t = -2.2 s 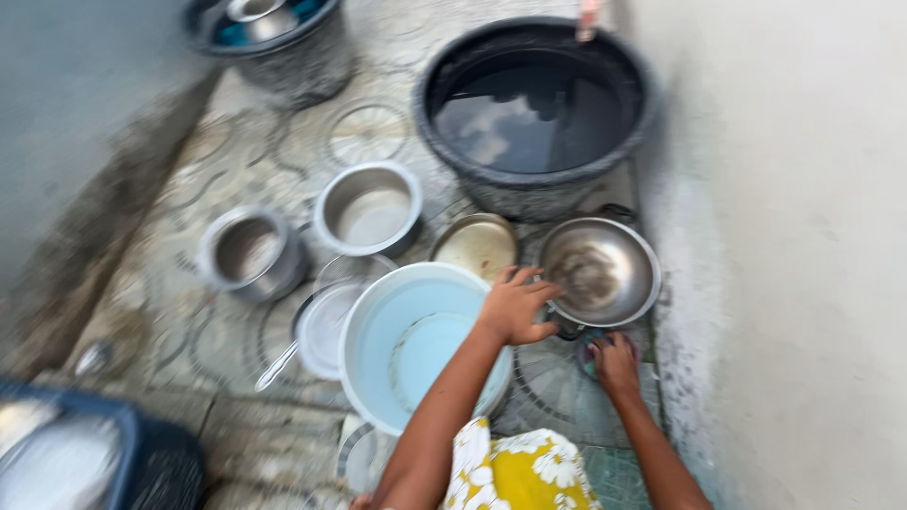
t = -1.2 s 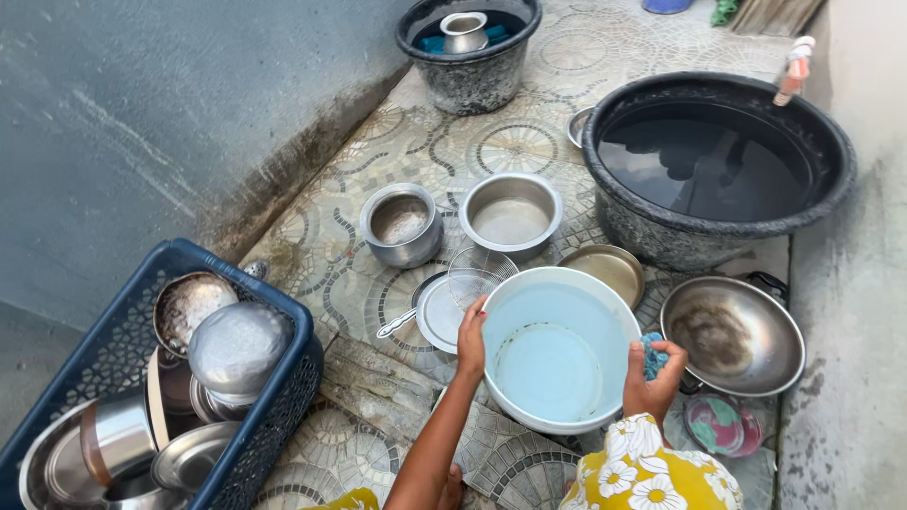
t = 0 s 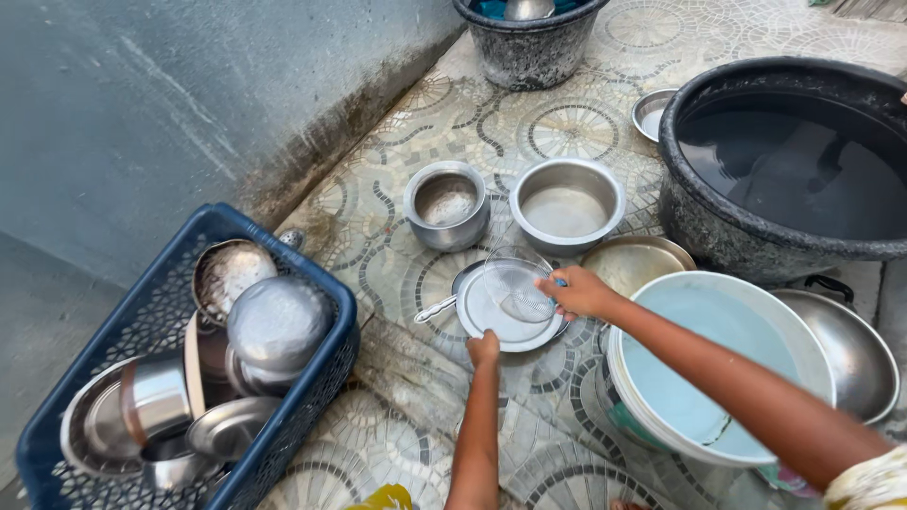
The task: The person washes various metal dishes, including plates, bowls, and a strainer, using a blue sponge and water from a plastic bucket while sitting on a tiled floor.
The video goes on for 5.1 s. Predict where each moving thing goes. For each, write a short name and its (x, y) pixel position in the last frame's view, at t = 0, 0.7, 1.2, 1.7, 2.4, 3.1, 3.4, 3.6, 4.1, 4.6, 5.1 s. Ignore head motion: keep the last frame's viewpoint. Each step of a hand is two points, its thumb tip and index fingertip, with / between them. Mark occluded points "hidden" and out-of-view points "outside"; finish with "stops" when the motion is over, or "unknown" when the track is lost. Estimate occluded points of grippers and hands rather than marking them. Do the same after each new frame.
blue sponge: (561, 283) (716, 313) (643, 283) (459, 282) (451, 347) (528, 267) (512, 260) (506, 257) (481, 245) (458, 335) (430, 319)
flat aluminium lid plate: (510, 305) (511, 306) (422, 281) (504, 291) (483, 293) (482, 305) (502, 310) (507, 296) (519, 305) (472, 291) (470, 291)
left hand: (488, 321)/(470, 339) (485, 322)/(486, 338) (383, 291)/(388, 302) (443, 297)/(452, 286) (400, 297)/(434, 299) (393, 299)/(430, 305) (421, 296)/(456, 306) (420, 292)/(454, 311) (420, 292)/(458, 296) (393, 288)/(432, 293) (398, 296)/(439, 300)
right hand: (539, 279)/(552, 296) (733, 285)/(728, 299) (649, 259)/(649, 260) (454, 244)/(453, 277) (463, 361)/(451, 329) (513, 289)/(506, 263) (477, 354)/(479, 343) (508, 294)/(517, 322) (471, 198)/(482, 234) (458, 360)/(446, 336) (429, 348)/(413, 316)

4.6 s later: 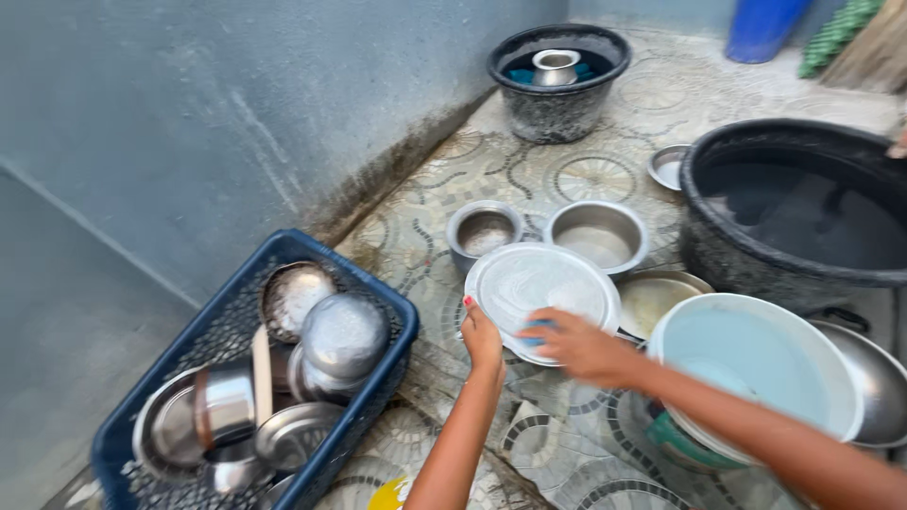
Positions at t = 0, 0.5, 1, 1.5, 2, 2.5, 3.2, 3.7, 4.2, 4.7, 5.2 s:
blue sponge: (537, 333) (510, 319) (491, 293) (536, 256) (518, 264) (514, 268) (559, 340) (598, 321) (481, 261) (494, 335) (527, 336)
flat aluminium lid plate: (541, 302) (543, 300) (563, 321) (565, 310) (565, 320) (556, 314) (552, 346) (496, 300) (547, 317) (547, 331) (524, 313)
left hand: (465, 298)/(496, 308) (472, 304)/(504, 313) (474, 308)/(505, 321) (482, 304)/(508, 317) (475, 311)/(504, 328) (471, 310)/(498, 322) (523, 334)/(510, 304) (445, 304)/(460, 302) (461, 324)/(488, 312) (461, 325)/(495, 306) (448, 322)/(488, 302)
right hand: (539, 354)/(524, 336) (509, 344)/(493, 317) (496, 314)/(481, 290) (531, 285)/(521, 261) (513, 284)/(499, 264) (501, 285)/(505, 257) (549, 334)/(539, 341) (598, 304)/(598, 313) (485, 234)/(488, 273) (494, 344)/(491, 314) (513, 361)/(507, 328)

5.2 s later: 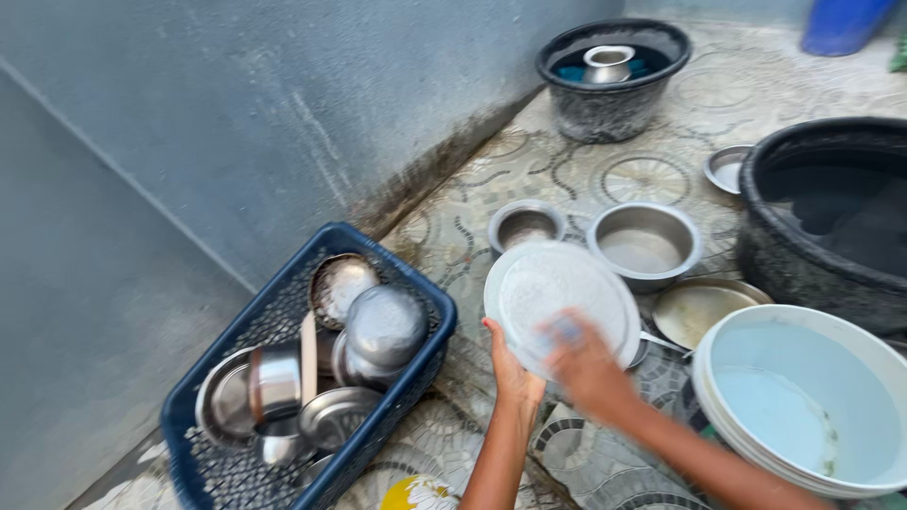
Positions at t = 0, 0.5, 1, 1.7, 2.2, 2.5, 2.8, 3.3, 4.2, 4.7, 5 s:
blue sponge: (564, 333) (529, 314) (557, 275) (538, 326) hidden hidden hidden hidden hidden (671, 446) (734, 464)
flat aluminium lid plate: (561, 310) (579, 319) (586, 323) (594, 333) (639, 360) (615, 345) (620, 355) (557, 329) (602, 356) (585, 305) (619, 310)
left hand: (484, 319)/(524, 299) (502, 325)/(533, 308) (501, 320)/(536, 306) (548, 365)/(539, 321) (578, 375)/(587, 359) (569, 373)/(576, 333) (566, 357)/(580, 341) (501, 322)/(519, 308) (542, 330)/(574, 326) (536, 321)/(554, 310) (560, 321)/(573, 313)
right hand: (550, 358)/(543, 324) (527, 342)/(514, 321) (540, 303)/(536, 275) (539, 317)/(529, 301) (560, 312)/(562, 308) (589, 267)/(581, 257) (550, 310)/(543, 300) (546, 358)/(538, 329) (582, 288)/(568, 278) (663, 426)/(651, 432) (823, 486)/(816, 498)

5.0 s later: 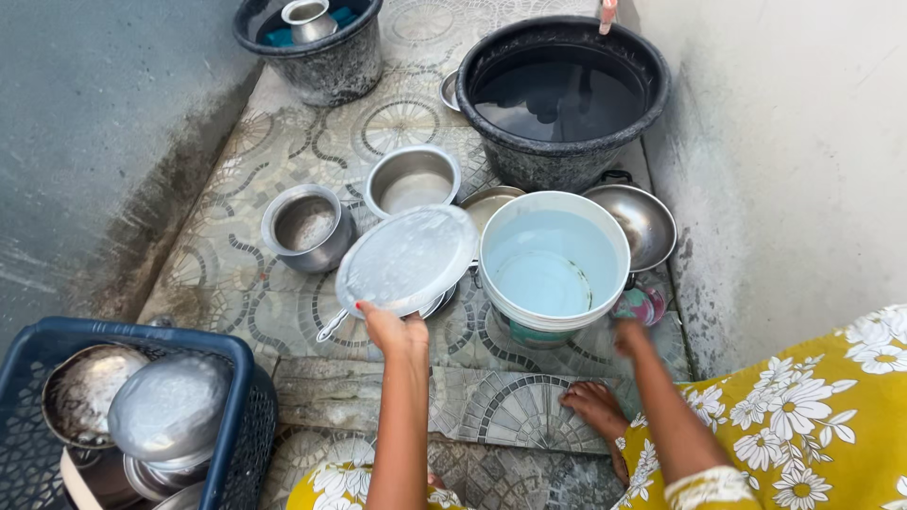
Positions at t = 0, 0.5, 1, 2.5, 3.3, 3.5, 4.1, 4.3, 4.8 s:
blue sponge: (555, 333) (637, 310) stops
flat aluminium lid plate: (407, 262) (412, 270) (383, 291) (384, 291) (423, 293) (419, 275) (534, 236) (550, 251) (552, 258)
left hand: (357, 301)/(371, 285) (371, 288)/(377, 278) (356, 301)/(368, 291) (427, 298)/(428, 293) (421, 319)/(427, 308) (417, 300)/(420, 291) (521, 203)/(506, 207) (526, 224)/(524, 227) (504, 256)/(494, 251)
right hand: (606, 313)/(607, 323) (665, 212)/(653, 216) (515, 228)/(510, 229) (559, 235)/(556, 235) (495, 234)/(476, 242) (422, 282)/(414, 274) (535, 248)/(542, 242) (529, 266)/(539, 251) (569, 233)/(569, 234)

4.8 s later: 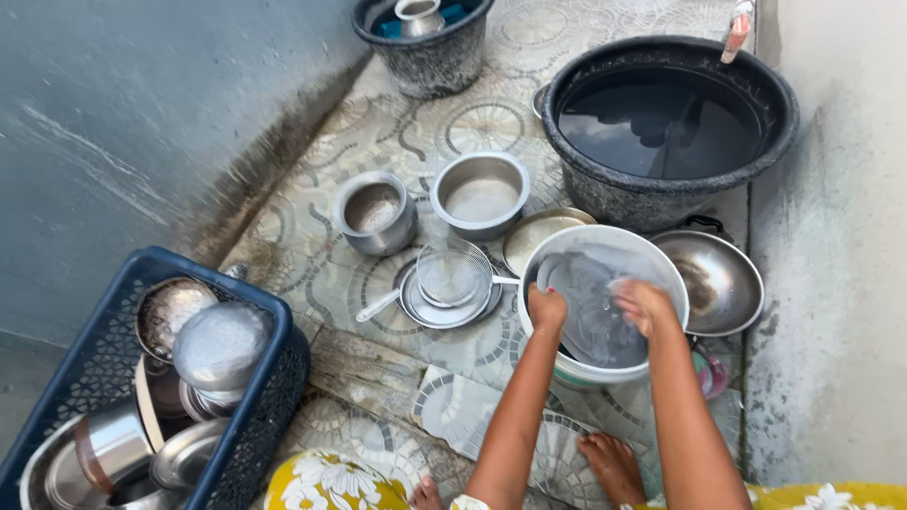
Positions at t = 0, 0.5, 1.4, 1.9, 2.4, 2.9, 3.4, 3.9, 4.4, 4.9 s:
flat aluminium lid plate: (595, 309) (577, 321) (572, 317) (567, 273) (287, 306) (109, 405) (149, 439) (167, 473) stops
left hand: (550, 291)/(542, 282) (537, 272)/(568, 268) (558, 269)/(567, 282) (533, 238)/(518, 222) (237, 323)/(248, 281) (102, 495)/(74, 460) (195, 457)/(168, 443) (244, 342)/(238, 319) (580, 311)/(592, 293) (662, 330)/(659, 292)
right hand: (626, 284)/(628, 284) (571, 277)/(559, 283) (557, 279)/(561, 255) (586, 264)/(588, 261) (383, 237)/(358, 260) (149, 392)/(155, 363) (203, 408)/(186, 390) (381, 296)/(368, 288) (733, 291)/(730, 303) (680, 394)/(676, 380)

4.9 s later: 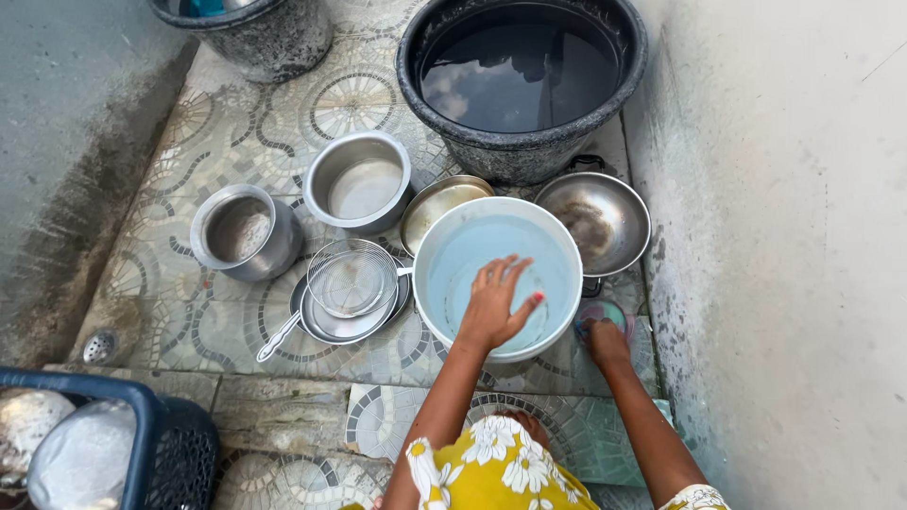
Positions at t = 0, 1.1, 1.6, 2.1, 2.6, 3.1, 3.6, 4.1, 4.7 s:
blue sponge: (591, 316) (584, 316) (584, 316) (581, 317) (585, 314) (600, 312) (488, 282) (336, 308) (326, 306)
wire mesh strainer: (351, 278) (351, 278) (351, 278) (351, 278) (351, 278) (351, 278) (351, 278) (341, 298) (340, 297)
shiny steel rimmed plate: (350, 300) (350, 300) (350, 300) (350, 300) (350, 300) (350, 300) (350, 300) (346, 318) (349, 316)
left hand: (542, 302)/(532, 262) (515, 288)/(508, 267) (510, 286)/(504, 268) (511, 289)/(505, 268) (508, 291)/(502, 271) (505, 284)/(505, 265) (382, 294)/(383, 279) (319, 360)/(306, 361) (339, 350)/(330, 359)
right hand: (588, 334)/(582, 321) (564, 334)/(575, 320) (556, 340)/(576, 307) (562, 336)/(572, 326) (565, 330)/(579, 300) (580, 309)/(602, 309) (495, 248)/(491, 258) (323, 280)/(344, 310) (307, 303)/(334, 313)

